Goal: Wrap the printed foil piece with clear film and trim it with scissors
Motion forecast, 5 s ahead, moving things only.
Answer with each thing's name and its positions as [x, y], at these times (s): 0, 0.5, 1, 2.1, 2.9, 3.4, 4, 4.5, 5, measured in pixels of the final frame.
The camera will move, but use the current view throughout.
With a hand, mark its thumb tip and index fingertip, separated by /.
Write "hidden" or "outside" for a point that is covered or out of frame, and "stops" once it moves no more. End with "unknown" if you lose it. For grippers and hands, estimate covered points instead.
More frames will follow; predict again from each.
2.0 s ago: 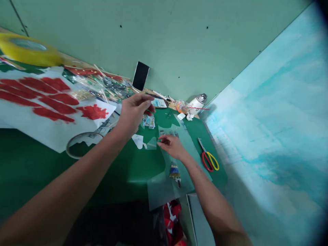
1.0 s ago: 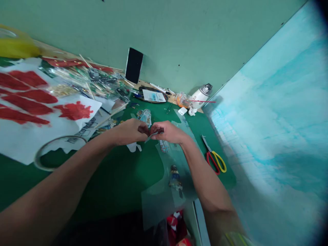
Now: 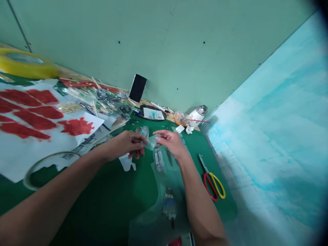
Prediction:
small clear film piece: [151, 143] [153, 137] [150, 142] [134, 130] [133, 128] [134, 129] [136, 137] [140, 139] [144, 135]
printed foil cutout with white back: [126, 162] [126, 162] [126, 162] [126, 162] [122, 157] [132, 153] [135, 150] [137, 149] [143, 142]
left hand: [150, 146]/[147, 146] [152, 142]/[148, 143] [130, 130]/[129, 131] [132, 128]/[130, 129] [132, 127]/[130, 128] [133, 128]/[132, 129] [134, 143]/[132, 143] [139, 145]/[137, 146] [144, 138]/[141, 140]
right hand: [155, 139]/[153, 134] [157, 136]/[157, 138] [155, 141]/[156, 144] [129, 176]/[122, 162] [130, 166]/[123, 163] [137, 160]/[125, 150] [144, 149]/[139, 141] [144, 147]/[144, 135] [148, 137]/[151, 138]

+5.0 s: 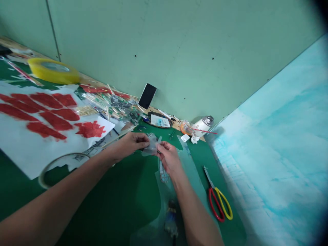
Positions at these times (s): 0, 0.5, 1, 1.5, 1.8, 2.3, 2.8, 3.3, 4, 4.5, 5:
small clear film piece: [152, 141] [150, 139] [149, 138] [152, 141] [151, 141] [153, 143] [153, 149] stops
printed foil cutout with white back: [150, 149] [162, 142] [156, 146] [155, 151] stops
left hand: [152, 145]/[149, 147] [150, 139]/[145, 139] [146, 139]/[144, 137] [151, 142]/[149, 143] [153, 142]/[148, 142] [153, 144]/[149, 146] [155, 146]/[152, 147] stops
right hand: [156, 144]/[159, 145] [168, 140]/[169, 141] [164, 145]/[165, 145] [163, 148]/[164, 149] [162, 149]/[163, 150] stops

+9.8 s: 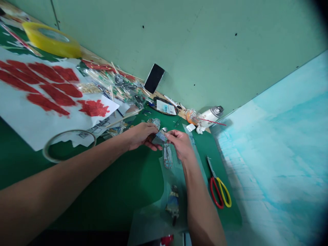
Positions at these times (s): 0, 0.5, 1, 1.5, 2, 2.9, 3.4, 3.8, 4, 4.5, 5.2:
left hand: [161, 133]/[161, 134] [162, 133]/[161, 134] [162, 132]/[161, 135] [163, 131]/[161, 135] [162, 131]/[161, 136] [161, 130]/[161, 136] [162, 138]/[160, 135] [161, 141]/[160, 133] stops

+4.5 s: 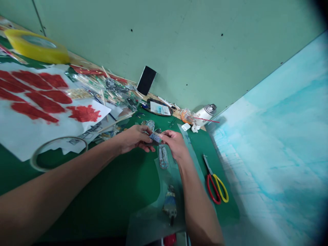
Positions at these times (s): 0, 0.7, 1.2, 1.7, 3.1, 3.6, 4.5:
left hand: [156, 142]/[153, 136] [156, 142]/[153, 135] [154, 143]/[153, 135] [154, 144]/[153, 136] [150, 138]/[158, 131] stops

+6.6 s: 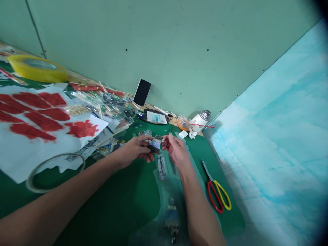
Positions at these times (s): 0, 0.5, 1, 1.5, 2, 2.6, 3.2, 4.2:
left hand: [153, 153]/[157, 143] [154, 152]/[158, 143] [156, 153]/[160, 145] [156, 152]/[159, 146] [160, 144]/[155, 149] stops
right hand: [169, 134]/[163, 139] [165, 143]/[164, 139] [165, 143]/[165, 141] [164, 143]/[163, 141] [162, 144]/[162, 142] [160, 146]/[161, 143] [161, 147]/[162, 143] [159, 144]/[159, 145]

